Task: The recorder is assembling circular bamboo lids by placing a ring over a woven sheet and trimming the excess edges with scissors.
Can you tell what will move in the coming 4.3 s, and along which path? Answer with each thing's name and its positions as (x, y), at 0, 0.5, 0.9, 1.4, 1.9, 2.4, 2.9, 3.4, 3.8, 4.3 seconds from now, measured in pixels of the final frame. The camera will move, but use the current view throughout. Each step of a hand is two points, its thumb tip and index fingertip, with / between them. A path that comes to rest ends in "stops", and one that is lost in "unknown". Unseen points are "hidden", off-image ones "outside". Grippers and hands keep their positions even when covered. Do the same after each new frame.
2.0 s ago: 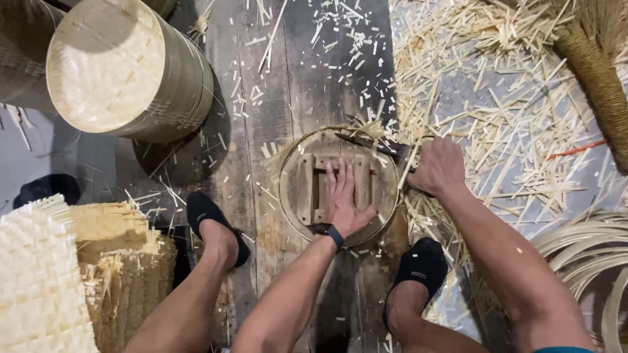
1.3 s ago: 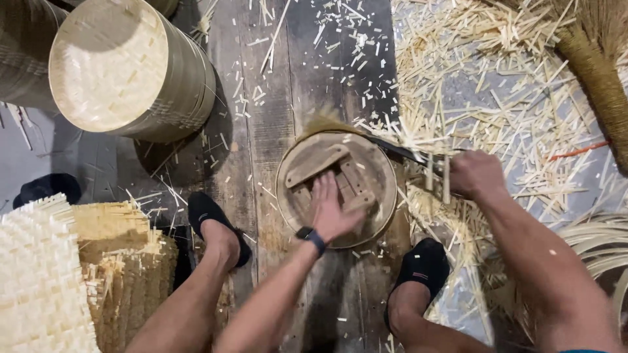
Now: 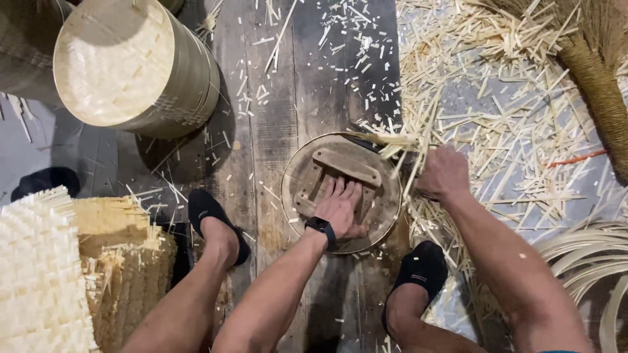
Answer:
black scissors: (394, 152) (391, 153) (490, 157) (467, 185) (437, 182) (449, 159) (478, 177) stops
round wooden mold with handle: (341, 192) (339, 194) (335, 197) (335, 199) (344, 192) (347, 193) (355, 202) (349, 204) (343, 201) (353, 182)
round woven bamboo lid: (341, 192) (339, 194) (335, 197) (335, 199) (344, 192) (348, 192) (354, 199) (352, 202) (344, 200) (352, 183)
left hand: (365, 230)/(356, 184) (340, 224)/(356, 194) (345, 221)/(352, 201) (368, 160)/(345, 131) (377, 216)/(376, 175) (378, 215)/(377, 182) (401, 167)/(394, 160) (359, 129)/(345, 137) (298, 161)/(297, 161) (313, 230)/(306, 225)
right hand: (431, 177)/(435, 169) (415, 173)/(434, 169) (485, 178)/(505, 171) (459, 217)/(478, 203) (435, 201)/(460, 192) (450, 177)/(466, 183) (403, 218)/(403, 219) (400, 228)/(402, 231) (390, 229)/(393, 231) (397, 221)/(400, 223)

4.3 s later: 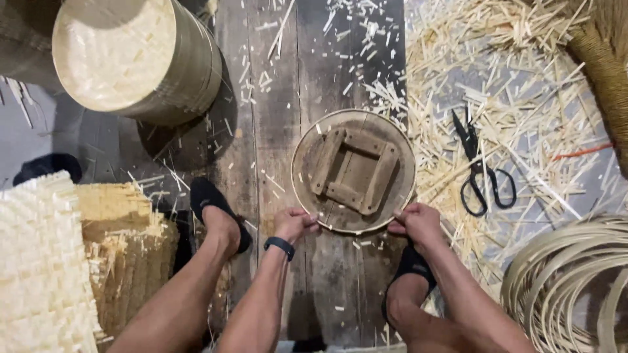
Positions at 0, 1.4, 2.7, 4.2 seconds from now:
round wooden mold with handle: (353, 172) (487, 182) (349, 175) (325, 174)
round woven bamboo lid: (353, 172) (310, 18) outside outside
woven bamboo sheet: (41, 267) (41, 267) outside (384, 193)
left hand: (312, 220)/(306, 215) (282, 99)/(287, 105) outside (362, 241)/(362, 235)
right hand: (397, 211)/(399, 213) (507, 205)/(493, 180) (416, 197)/(412, 192) (350, 213)/(348, 181)

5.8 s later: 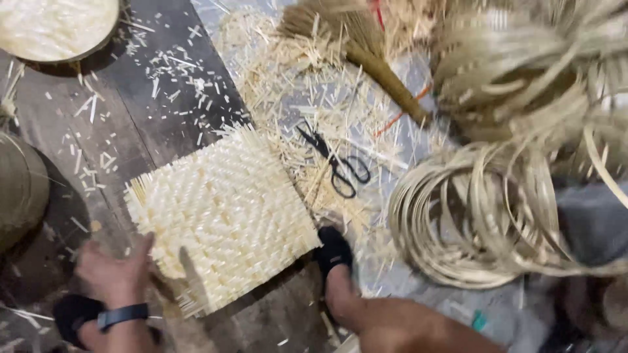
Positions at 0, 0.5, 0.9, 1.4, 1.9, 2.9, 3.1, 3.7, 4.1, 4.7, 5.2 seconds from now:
bamboo ring: (524, 154) (464, 79) (228, 163) (163, 159) (170, 157) (213, 218) (216, 214) (226, 219) (228, 221) (229, 215) (225, 212)
left hand: (146, 235)/(83, 242) (171, 179)/(125, 147) (77, 179)/(104, 179) (52, 205)/(72, 212) (62, 214)/(82, 223) (155, 259)/(144, 252) (159, 257)/(150, 252) (169, 261)/(161, 253) (166, 257)/(160, 255) (183, 167)/(189, 161) (187, 158)/(186, 168)

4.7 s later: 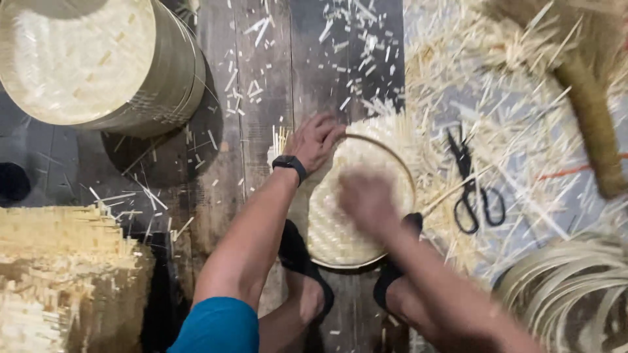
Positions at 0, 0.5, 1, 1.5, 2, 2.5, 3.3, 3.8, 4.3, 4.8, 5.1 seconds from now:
black scissors: (470, 183) (470, 183) (470, 183) (470, 183) (470, 183) (470, 183) (446, 185) (428, 170) (417, 162) (430, 165) (421, 163)
round wooden mold with handle: hidden hidden hidden hidden hidden (358, 182) (349, 183) (351, 184) (351, 187) (344, 185) (349, 187)
woven bamboo sheet: (351, 194) (349, 189) (338, 197) (341, 181) (330, 181) (357, 182) (348, 180) (350, 182) (350, 184) (344, 185) (349, 187)
bamboo ring: (353, 200) (349, 194) (337, 196) (341, 183) (330, 183) (357, 182) (348, 183) (350, 184) (350, 186) (343, 185) (348, 187)
left hand: (338, 133)/(344, 127) (339, 119)/(330, 127) (291, 139)/(287, 154) (248, 172)/(246, 172) (262, 164)/(277, 158) (291, 154)/(293, 165) (384, 194)/(369, 156) (377, 206)/(377, 163) (369, 220)/(383, 177) (380, 197)/(347, 164) (375, 221)/(359, 172)
right hand: (345, 199)/(343, 184) (375, 124)/(378, 125) (391, 136)/(389, 155) (531, 182)/(539, 185) (406, 161)/(387, 168) (433, 183)/(428, 184) (443, 207)/(458, 211) (440, 190)/(463, 188) (425, 181)/(453, 183) (448, 186)/(469, 181) (436, 182)/(450, 186)

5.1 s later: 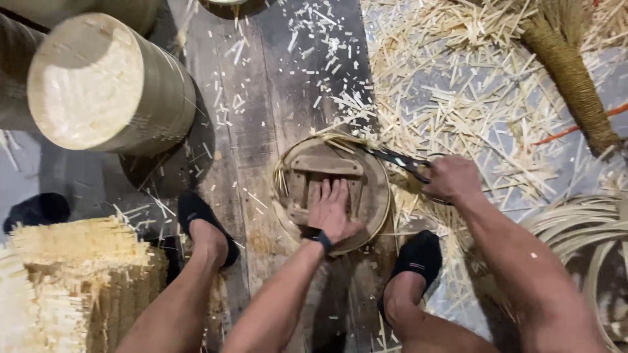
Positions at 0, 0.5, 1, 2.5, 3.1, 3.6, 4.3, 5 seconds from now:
black scissors: (402, 162) (410, 160) (403, 161) (392, 164) (383, 158) (387, 157) (369, 153) (387, 145)
round wooden mold with handle: (333, 193) (331, 191) (328, 195) (318, 193) stops
woven bamboo sheet: (333, 193) (331, 191) (328, 195) (318, 193) stops
bamboo ring: (333, 193) (331, 191) (328, 195) (318, 193) stops
left hand: (361, 224)/(340, 177) (343, 233)/(345, 187) (355, 220)/(325, 170) (336, 234)/(347, 197) (354, 209)/(331, 177) (344, 233)/(342, 191) (329, 240)/(341, 204) (325, 239)/(333, 211)
right hand: (421, 179)/(438, 181) (431, 180)/(447, 178) (431, 177)/(446, 177) (405, 184)/(431, 183) (389, 177)/(425, 170) (398, 177)/(430, 171) (393, 172)/(410, 162) (406, 163)/(420, 168)

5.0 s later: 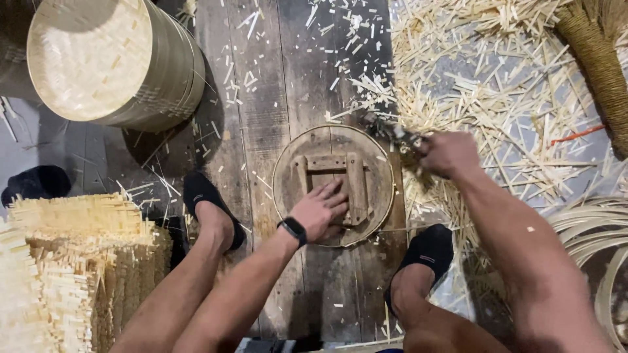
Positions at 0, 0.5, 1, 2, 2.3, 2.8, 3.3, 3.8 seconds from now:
black scissors: (404, 138) (406, 166) (454, 137) (465, 158) stops
round wooden mold with handle: (333, 185) (340, 188) (341, 193) (343, 197) (337, 196) (347, 175) (339, 168) (443, 174)
woven bamboo sheet: (333, 185) (341, 188) (342, 192) (344, 196) (337, 195) (347, 176) (331, 169) (315, 163)
bamboo ring: (333, 185) (341, 188) (342, 192) (344, 196) (337, 195) (347, 176) (331, 169) (315, 163)
left hand: (336, 229)/(346, 202) (378, 208)/(362, 195) (371, 201)/(358, 204) (313, 142)/(304, 145) (291, 158)/(288, 158) (314, 224)/(309, 223) (299, 199)/(294, 189) (293, 207)/(296, 203)
right hand: (422, 157)/(436, 163) (420, 189)/(448, 180) (468, 168)/(483, 168) (397, 219)/(398, 219) (392, 214)/(393, 212) (396, 206)/(399, 209) (334, 195)/(347, 168) (453, 215)/(450, 189)

